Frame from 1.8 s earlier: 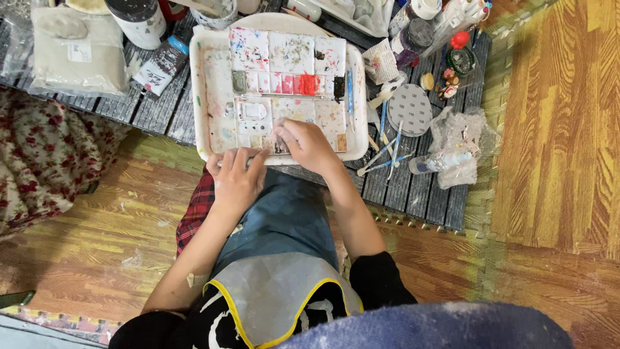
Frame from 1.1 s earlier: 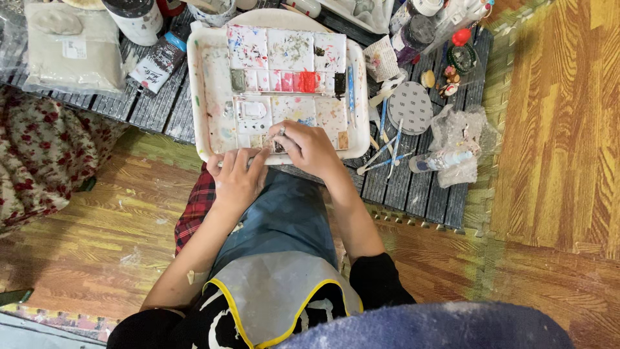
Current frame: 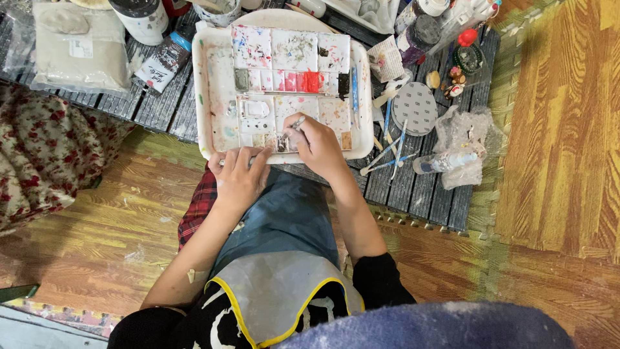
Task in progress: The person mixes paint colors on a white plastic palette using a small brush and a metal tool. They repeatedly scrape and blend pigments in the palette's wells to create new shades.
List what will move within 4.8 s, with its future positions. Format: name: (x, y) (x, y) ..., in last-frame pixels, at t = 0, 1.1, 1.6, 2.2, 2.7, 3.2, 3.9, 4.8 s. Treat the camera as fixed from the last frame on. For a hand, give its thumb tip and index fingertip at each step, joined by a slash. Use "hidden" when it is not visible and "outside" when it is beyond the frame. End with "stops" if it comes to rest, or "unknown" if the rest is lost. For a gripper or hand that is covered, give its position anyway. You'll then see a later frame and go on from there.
thin metal tool: (294, 128) (292, 126) (293, 133) (296, 129) (298, 125) (294, 124) (297, 129) (304, 148)
right hand: (288, 129)/(288, 127) (291, 126)/(287, 132) (284, 133)/(289, 131) (289, 126)/(295, 126) (290, 122)/(293, 123) (283, 129)/(290, 131) (289, 135)/(291, 128) (289, 147)/(296, 145)

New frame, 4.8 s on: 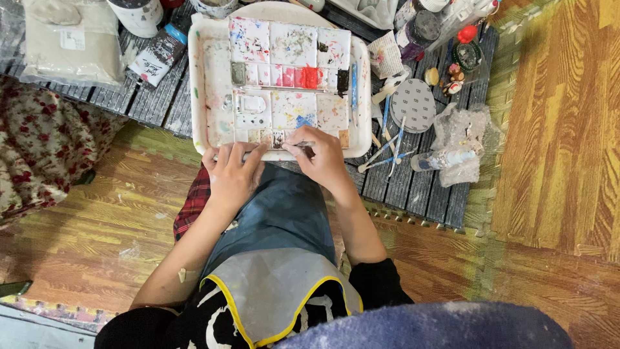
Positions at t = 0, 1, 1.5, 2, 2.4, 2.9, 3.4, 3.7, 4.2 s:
thin metal tool: (301, 144) (290, 146) (305, 140) (297, 143) (294, 138) (301, 135) (290, 135) (304, 130) (306, 135)
left hand: (261, 160)/(264, 144) (262, 158)/(261, 142) (265, 161)/(265, 145) (265, 160)/(267, 147) (265, 159)/(266, 145) (268, 161)/(266, 144) (268, 161)/(267, 144) (269, 160)/(269, 142) (285, 152)/(282, 144)
right hand: (286, 143)/(294, 141) (280, 140)/(285, 138) (294, 139)/(300, 136) (287, 143)/(289, 139) (281, 138)/(285, 134) (289, 133)/(299, 132) (278, 135)/(278, 121) (291, 132)/(290, 124) (302, 126)/(302, 120)

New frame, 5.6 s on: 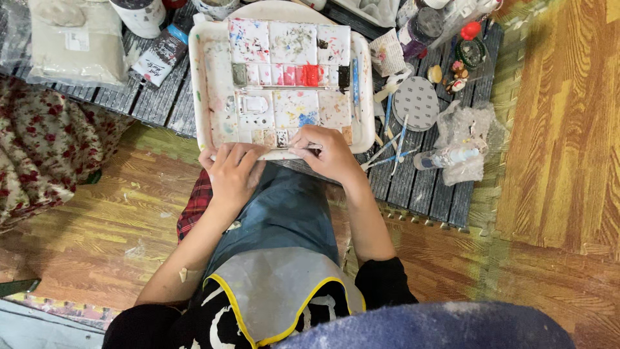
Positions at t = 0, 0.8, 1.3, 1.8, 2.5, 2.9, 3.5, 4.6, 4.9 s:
thin metal tool: (298, 147) (302, 139) (298, 144) (304, 135) (299, 135) (311, 129) (306, 131) (302, 137) (303, 139)
left hand: (263, 160)/(263, 150) (261, 160)/(260, 151) (261, 158)/(260, 151) (263, 161)/(261, 152) (265, 160)/(262, 152) (276, 165)/(264, 151) (263, 145)/(259, 141) (259, 134)/(252, 141) (260, 134)/(253, 140)
right hand: (294, 150)/(299, 147) (294, 145)/(298, 142) (294, 149)/(297, 144) (292, 138)/(302, 136) (288, 133)/(281, 124) (298, 124)/(293, 115) (299, 131)/(299, 132) (298, 138)/(291, 131) (296, 141)/(291, 139)

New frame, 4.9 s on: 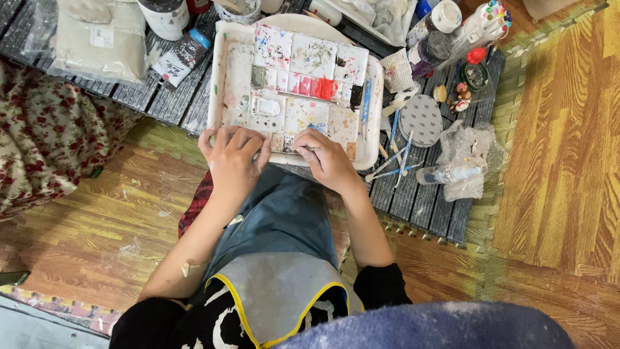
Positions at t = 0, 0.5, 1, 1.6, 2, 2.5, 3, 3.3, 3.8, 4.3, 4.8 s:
thin metal tool: (308, 147) (304, 149) (309, 141) (290, 151) (301, 143) (293, 146) (303, 138) (298, 137) (307, 132) (300, 136) (303, 137)
right hand: (301, 149)/(296, 147) (298, 151)/(289, 146) (302, 142)/(304, 137) (282, 149)/(288, 150) (294, 143)/(296, 140) (288, 147)/(289, 145) (298, 137)/(297, 134) (292, 134)/(291, 136) (299, 131)/(297, 136) (292, 139)/(293, 138) (294, 138)/(293, 138)

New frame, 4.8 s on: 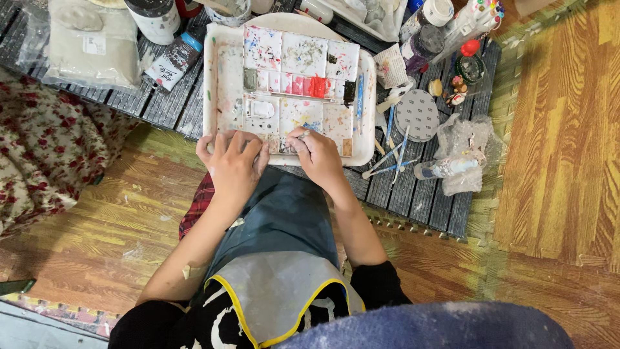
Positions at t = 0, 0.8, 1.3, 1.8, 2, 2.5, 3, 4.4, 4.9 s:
thin metal tool: (300, 137) (295, 134) (294, 140) (298, 133) (294, 133) (300, 131) (300, 133) (301, 128) (313, 124)
left hand: (265, 143)/(257, 148) (265, 141)/(255, 147) (266, 141)/(258, 147) (265, 142)/(257, 147) (264, 142)/(256, 148) (265, 142)/(258, 147) (267, 143)/(258, 147) (266, 142)/(257, 147) (268, 147)/(270, 150)
right hand: (292, 138)/(290, 138) (293, 132)/(290, 128) (290, 142)/(287, 141) (290, 133)/(288, 134) (286, 137)/(286, 136) (291, 134)/(289, 132) (291, 135)/(289, 134) (300, 119)/(293, 130) (317, 112)/(307, 116)

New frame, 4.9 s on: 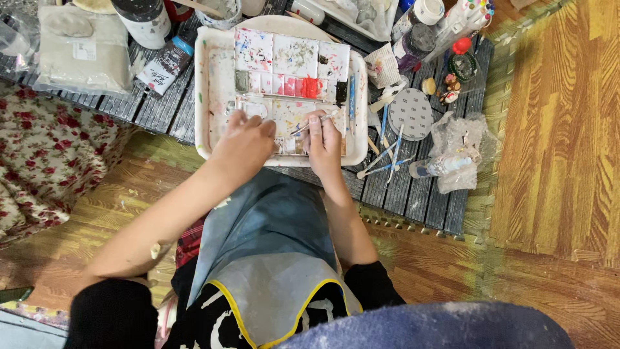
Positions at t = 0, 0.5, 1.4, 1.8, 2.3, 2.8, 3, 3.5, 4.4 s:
thin metal tool: (308, 125) (310, 127) (308, 127) (341, 136) (324, 157) (319, 152) (318, 152) (307, 149) (260, 82)
paint-stained white tray: (281, 97) (279, 98) (273, 95) (268, 93) (268, 91) (270, 91) (271, 92) (275, 90) (271, 94)
left hand: (264, 149)/(266, 152) (261, 154)/(268, 149) (236, 128)/(229, 124) (179, 95)/(183, 82) (283, 190)/(280, 161) (192, 145)/(192, 146) (163, 129)/(157, 131) (249, 158)/(236, 135) (277, 175)/(254, 137)
right hand: (312, 113)/(302, 117) (309, 118)/(299, 123) (307, 126)/(300, 121) (336, 137)/(336, 132) (322, 159)/(320, 154) (309, 154)/(310, 144) (319, 151)/(316, 149) (299, 156)/(303, 144) (254, 90)/(251, 87)

